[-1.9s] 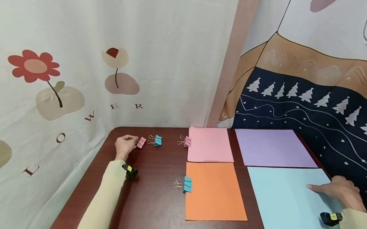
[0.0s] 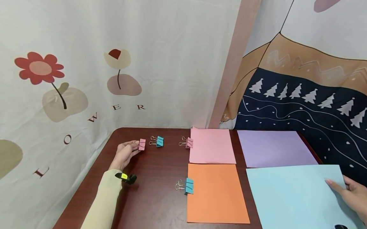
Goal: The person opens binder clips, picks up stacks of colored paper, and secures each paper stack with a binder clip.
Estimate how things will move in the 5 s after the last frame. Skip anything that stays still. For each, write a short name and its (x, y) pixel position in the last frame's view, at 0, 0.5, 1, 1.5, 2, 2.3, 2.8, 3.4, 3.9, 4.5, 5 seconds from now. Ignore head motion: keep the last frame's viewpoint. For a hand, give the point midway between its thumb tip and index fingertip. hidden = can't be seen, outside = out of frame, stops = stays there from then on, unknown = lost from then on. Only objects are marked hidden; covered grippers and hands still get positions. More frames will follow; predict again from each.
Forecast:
pink binder clip: (142, 144) (146, 144) (153, 144) (157, 144) (162, 142) (165, 141) (169, 140) (177, 140) (182, 140) (186, 143) (189, 145)
light blue paper stack: (300, 197) (301, 189) (292, 181) (292, 171) (280, 162) (272, 160) (263, 156) (255, 152) (247, 151) (234, 154) (232, 154)
left hand: (132, 141) (136, 139) (143, 139) (146, 139) (151, 138) (154, 137) (158, 137) (166, 135) (170, 136) (174, 139) (178, 140)
right hand: (328, 179) (329, 168) (324, 161) (323, 155) (309, 149) (299, 147) (289, 144) (281, 139) (272, 138) (260, 138) (257, 138)

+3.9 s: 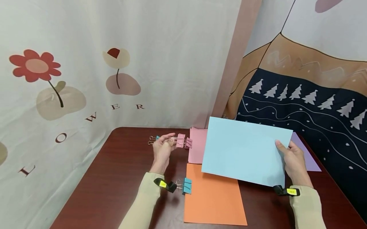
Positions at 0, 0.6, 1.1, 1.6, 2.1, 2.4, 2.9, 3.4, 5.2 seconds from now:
pink binder clip: (181, 141) (185, 143) (188, 145) (190, 145) (192, 144) (195, 146) (203, 150) (212, 156) (256, 188)
light blue paper stack: (246, 151) (234, 154) (231, 155) (229, 153) (230, 152) (234, 153) (243, 155) (253, 160) (300, 194)
left hand: (169, 136) (173, 139) (177, 141) (179, 142) (183, 141) (185, 142) (193, 147) (201, 154) (244, 190)
right hand: (271, 139) (259, 139) (256, 139) (254, 138) (256, 138) (259, 138) (269, 140) (278, 143) unknown

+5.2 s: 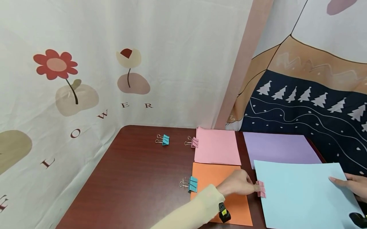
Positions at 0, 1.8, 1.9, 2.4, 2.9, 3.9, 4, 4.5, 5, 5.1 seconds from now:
pink binder clip: (261, 189) (265, 198) stops
left hand: (249, 190) (252, 179) (248, 173) (218, 145) (175, 130) (154, 135) stops

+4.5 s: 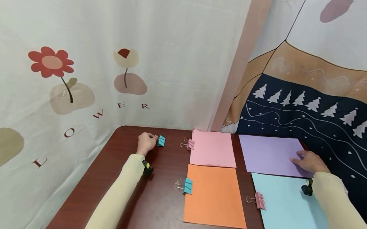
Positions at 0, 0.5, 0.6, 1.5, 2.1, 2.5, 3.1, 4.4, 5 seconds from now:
teal binder clip: (161, 141) (160, 141) (161, 141) (164, 141) (167, 142) (169, 142) (171, 141) (175, 142) (179, 141)
purple paper stack: (276, 155) (276, 155) (276, 155) (275, 156) (276, 155) (276, 154) hidden hidden (271, 147)
left hand: (151, 138) (151, 136) (150, 136) (151, 136) (154, 137) (156, 137) (159, 137) (163, 138) (165, 137)
right hand: (292, 157) (292, 157) (292, 157) (299, 159) stops

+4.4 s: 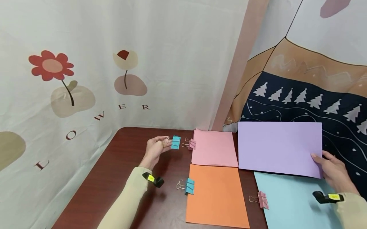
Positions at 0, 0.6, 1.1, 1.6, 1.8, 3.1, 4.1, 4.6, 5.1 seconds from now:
teal binder clip: (175, 142) (179, 141) (185, 142) (191, 141) (193, 140) (197, 141) (202, 139) (210, 139) (218, 141)
purple paper stack: hidden (273, 146) (262, 145) (255, 142) (253, 142) (241, 143) (240, 142) (248, 142) (257, 143)
left hand: (164, 138) (166, 138) (172, 138) (178, 138) (180, 137) (185, 138) (189, 137) (198, 138) (207, 140)

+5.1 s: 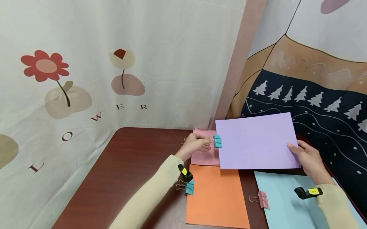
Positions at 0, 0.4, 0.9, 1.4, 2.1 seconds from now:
teal binder clip: (218, 141) (226, 143) (235, 146) (243, 147) (246, 149)
purple paper stack: (257, 142) (265, 145) (273, 148) (281, 150) (282, 153)
left hand: (206, 140) (215, 142) (224, 145) (232, 147) (237, 147)
right hand: (286, 142) (297, 144) (306, 148) (315, 151) (314, 155)

